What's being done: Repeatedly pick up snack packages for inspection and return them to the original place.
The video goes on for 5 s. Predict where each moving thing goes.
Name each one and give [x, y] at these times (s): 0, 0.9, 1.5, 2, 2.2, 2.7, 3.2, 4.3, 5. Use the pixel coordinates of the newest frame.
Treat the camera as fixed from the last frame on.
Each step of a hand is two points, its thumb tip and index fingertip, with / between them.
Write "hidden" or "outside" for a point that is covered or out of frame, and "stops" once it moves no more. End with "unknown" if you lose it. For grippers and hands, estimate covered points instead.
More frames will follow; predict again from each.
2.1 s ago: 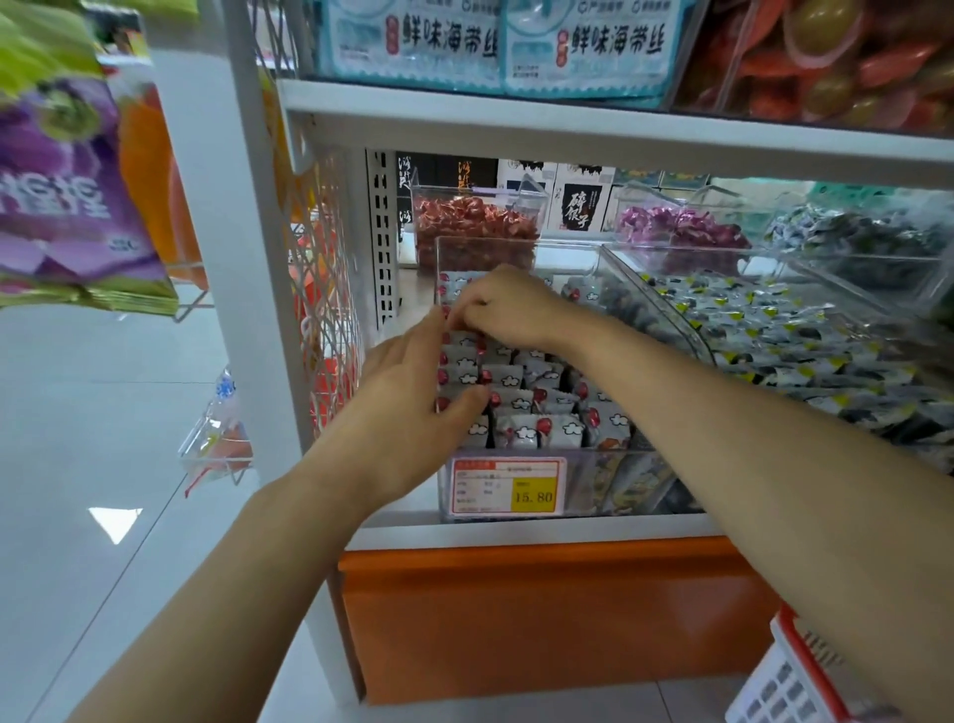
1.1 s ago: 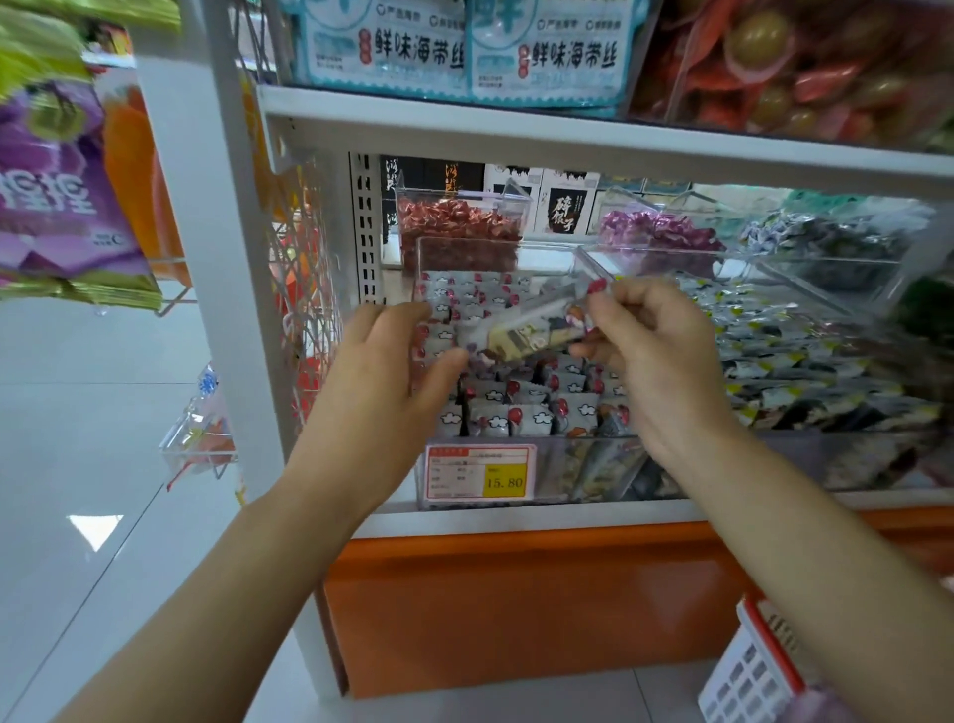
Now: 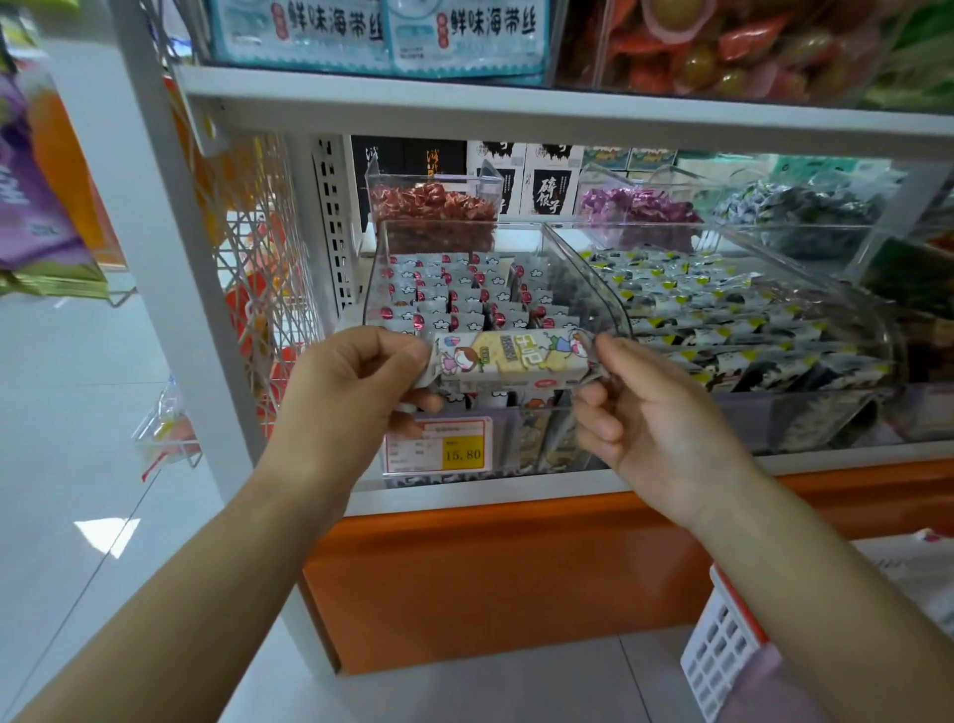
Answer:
yellow and white cartoon snack packet: [508, 356] [494, 343] [503, 361] [525, 398] [513, 414] [508, 414] [510, 411] [408, 275] hidden
left hand: [423, 340]/[437, 361] [410, 353]/[428, 315] [456, 365]/[463, 330] [498, 408]/[486, 375] [486, 386]/[469, 399] [477, 386]/[468, 400] [474, 408]/[475, 387] [408, 335]/[376, 267] [402, 347]/[374, 262]
right hand: [594, 343]/[594, 359] [577, 368]/[569, 362] [569, 360]/[564, 350] [564, 355]/[553, 383] [548, 361]/[535, 389] [540, 370]/[525, 387] [550, 378]/[537, 404] [385, 281]/[393, 270] [389, 272]/[389, 271]

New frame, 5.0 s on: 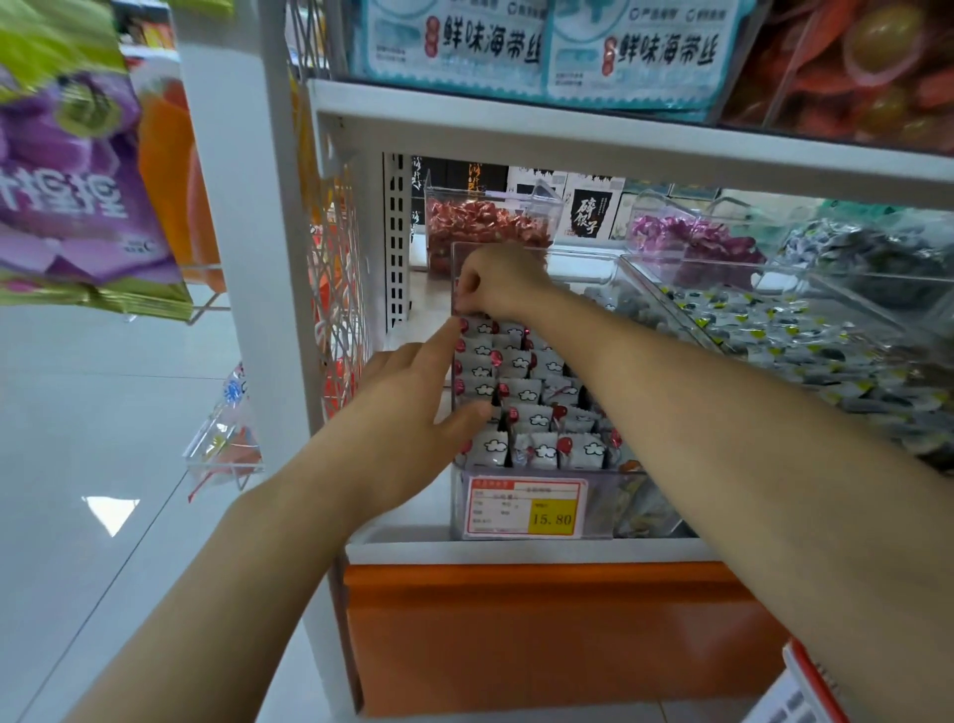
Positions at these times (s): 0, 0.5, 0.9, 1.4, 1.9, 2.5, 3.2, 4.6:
yellow and white cartoon snack packet: [474, 318] [586, 320] [654, 427] [662, 422] [664, 422] [657, 427] [681, 467] [636, 362]
left hand: [492, 393]/[465, 295] [493, 348]/[467, 286] [564, 402]/[583, 427] [565, 412]/[580, 407] [584, 413]/[614, 405] [581, 427]/[609, 402] [665, 470]/[648, 435] [567, 360]/[540, 315]
right hand: [458, 298]/[457, 297] [661, 293]/[662, 298] [737, 405]/[734, 412] [743, 429]/[765, 434] [745, 419]/[745, 416] [713, 437]/[744, 440] [718, 412]/[705, 441] [678, 374]/[685, 331]

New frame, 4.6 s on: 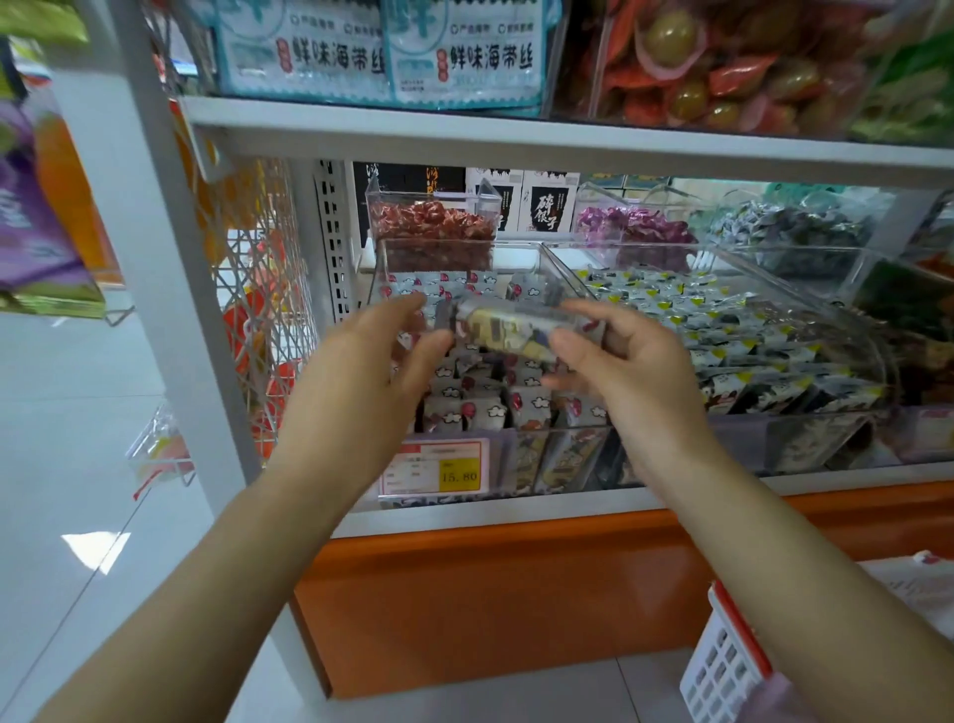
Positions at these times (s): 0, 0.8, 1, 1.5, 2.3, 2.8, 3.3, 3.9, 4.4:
yellow and white cartoon snack packet: [516, 328] [403, 300] hidden hidden hidden hidden hidden hidden hidden
yellow and white cartoon snack packet: hidden hidden [401, 285] [398, 275] [537, 370] [540, 372] [551, 370] [537, 391] [543, 423]
left hand: [446, 328]/[431, 294] [415, 353]/[373, 278] [414, 358]/[375, 277] [413, 355]/[372, 275] [466, 353]/[468, 348] [446, 354]/[460, 385] [466, 379]/[471, 380] [478, 382]/[480, 351] [506, 401]/[495, 403]
right hand: [548, 335]/[556, 298] [395, 287]/[396, 303] [410, 258]/[402, 265] [393, 246]/[397, 250] [609, 335]/[599, 354] [610, 378]/[612, 375] [620, 365]/[619, 357] [581, 384]/[569, 359] [570, 383]/[568, 404]

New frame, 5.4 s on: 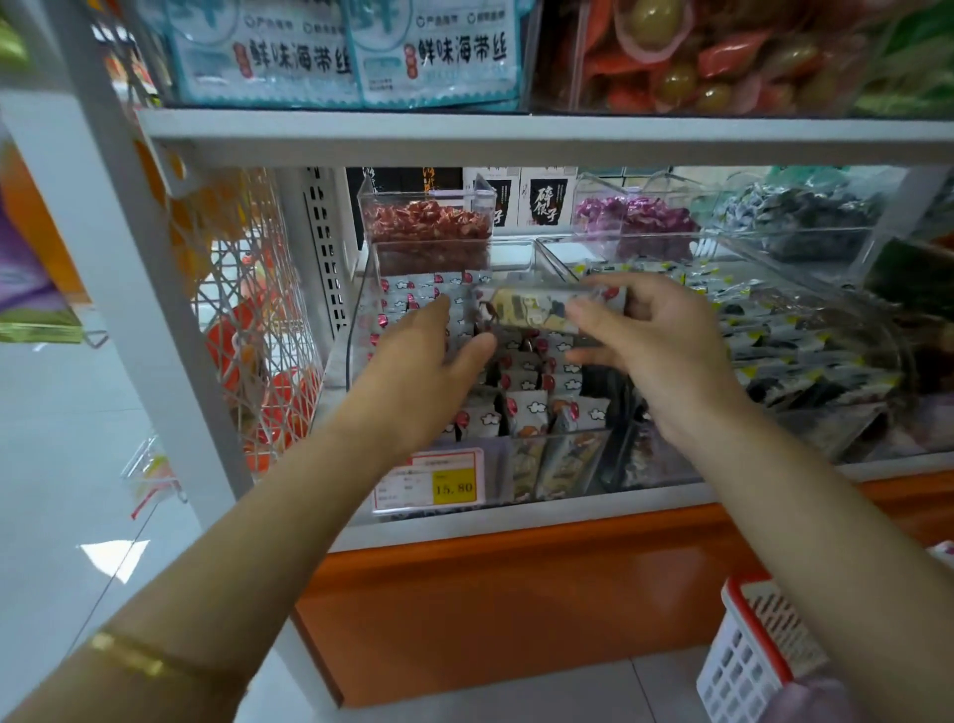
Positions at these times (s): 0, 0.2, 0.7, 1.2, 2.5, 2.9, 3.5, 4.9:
yellow and white cartoon snack packet: [543, 309] [534, 268] [488, 252] [409, 269] hidden hidden hidden hidden
yellow and white cartoon snack packet: hidden hidden hidden hidden [400, 269] [484, 302] [538, 361] [540, 438]
left hand: [489, 327]/[456, 290] [481, 304]/[435, 291] [477, 299]/[423, 294] [441, 328]/[417, 282] [395, 327]/[373, 271] [431, 307]/[402, 269] [453, 344]/[470, 364] [489, 392]/[477, 435]
right hand: [569, 305]/[571, 285] [555, 260]/[569, 248] [508, 234]/[519, 229] [395, 278]/[405, 265] [400, 234]/[402, 238] [550, 262]/[541, 269] [633, 364]/[607, 361] [578, 381]/[571, 405]

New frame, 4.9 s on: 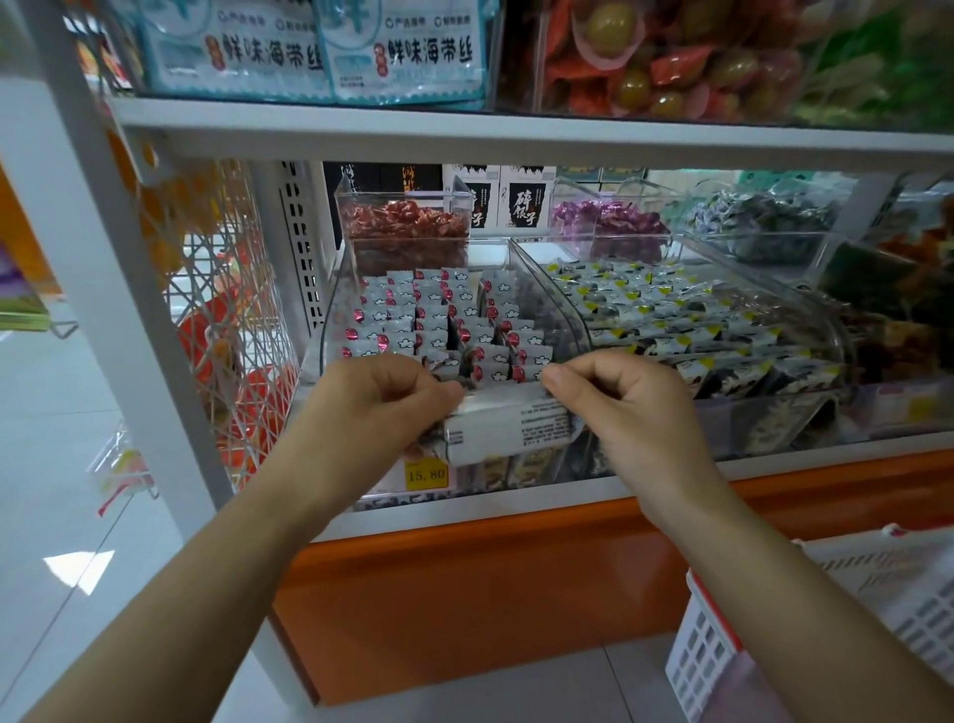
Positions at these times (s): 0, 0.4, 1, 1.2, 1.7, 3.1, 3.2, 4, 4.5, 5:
yellow and white cartoon snack packet: [507, 422] [501, 388] [502, 247] [487, 241] [429, 229] hidden hidden hidden hidden hidden
yellow and white cartoon snack packet: [408, 418] [408, 418] [408, 418] [408, 418] [408, 418] [405, 415] [402, 415] [483, 371] [480, 355] [477, 355]
left hand: [458, 379]/[447, 421] [463, 375]/[468, 376] [445, 287]/[418, 296] [448, 282]/[394, 274] [450, 294]/[394, 285] [363, 370]/[356, 311] [362, 376]/[357, 316] [432, 381]/[451, 353] [395, 347]/[439, 358] [394, 357]/[423, 351]
right hand: [543, 368]/[536, 390] [565, 352]/[534, 365] [509, 227]/[532, 242] [496, 221]/[512, 231] [431, 211]/[445, 210] [387, 404]/[389, 396] [379, 410]/[387, 399] [550, 337]/[539, 335] [564, 342]/[538, 348] [563, 349]/[548, 348]

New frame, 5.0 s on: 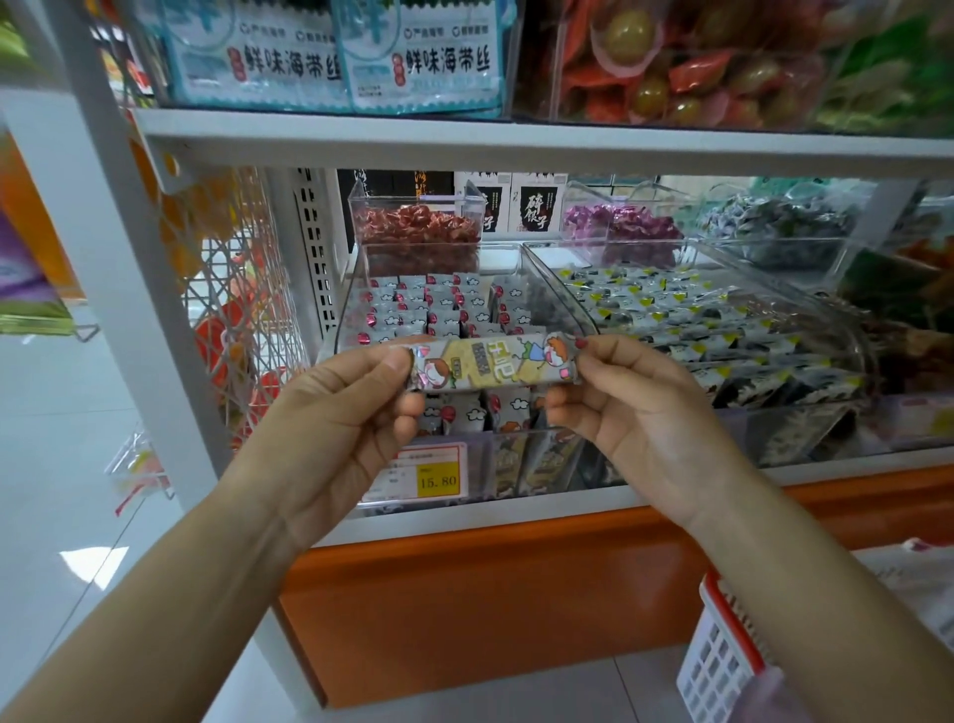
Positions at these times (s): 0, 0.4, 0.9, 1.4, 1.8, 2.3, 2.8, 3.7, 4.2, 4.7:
yellow and white cartoon snack packet: [490, 362] [499, 374] [507, 397] [494, 430] [499, 414] [501, 417] [480, 386] [485, 363] [419, 396] [407, 423]
left hand: [408, 365]/[437, 359] [433, 374]/[453, 340] [454, 412]/[473, 356] [451, 393]/[439, 429] [467, 440]/[469, 393] [449, 411]/[474, 368] [425, 360]/[435, 396] [396, 457]/[395, 359] [406, 448]/[381, 357] [399, 448]/[373, 336]
right hand: [577, 357]/[562, 357] [563, 371]/[550, 338] [552, 367]/[540, 372] [528, 383]/[524, 405] [536, 377]/[530, 402] [551, 394]/[532, 416] [548, 365]/[520, 378] [516, 337]/[522, 316] [396, 396]/[407, 350] [424, 342]/[407, 351]

